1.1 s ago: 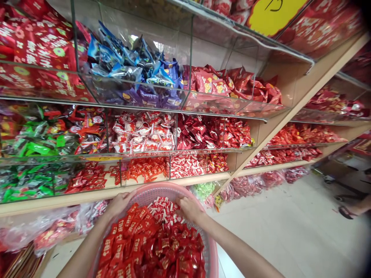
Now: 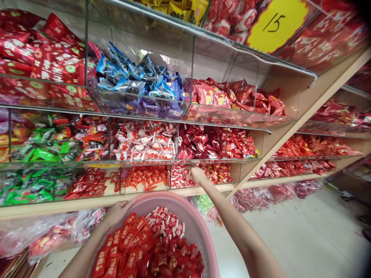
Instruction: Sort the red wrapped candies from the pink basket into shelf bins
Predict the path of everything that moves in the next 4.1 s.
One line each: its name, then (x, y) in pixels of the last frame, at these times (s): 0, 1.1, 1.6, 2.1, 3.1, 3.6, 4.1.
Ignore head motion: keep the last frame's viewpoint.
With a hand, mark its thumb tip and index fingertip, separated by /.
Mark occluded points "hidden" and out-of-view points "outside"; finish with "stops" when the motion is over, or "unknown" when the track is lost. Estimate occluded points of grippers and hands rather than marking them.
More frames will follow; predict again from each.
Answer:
pink plastic basket: (154, 246) (155, 240) (154, 246) (155, 237) (151, 233) (152, 233) (155, 226)
handful of red-and-white candies: hidden hidden hidden hidden (166, 220) (197, 172) (192, 169)
left hand: (134, 202)/(134, 210) (134, 202)/(133, 210) (134, 202)/(134, 210) (133, 202)/(133, 210) (126, 204)/(124, 214) (140, 186)/(139, 194) (160, 191)/(158, 195)

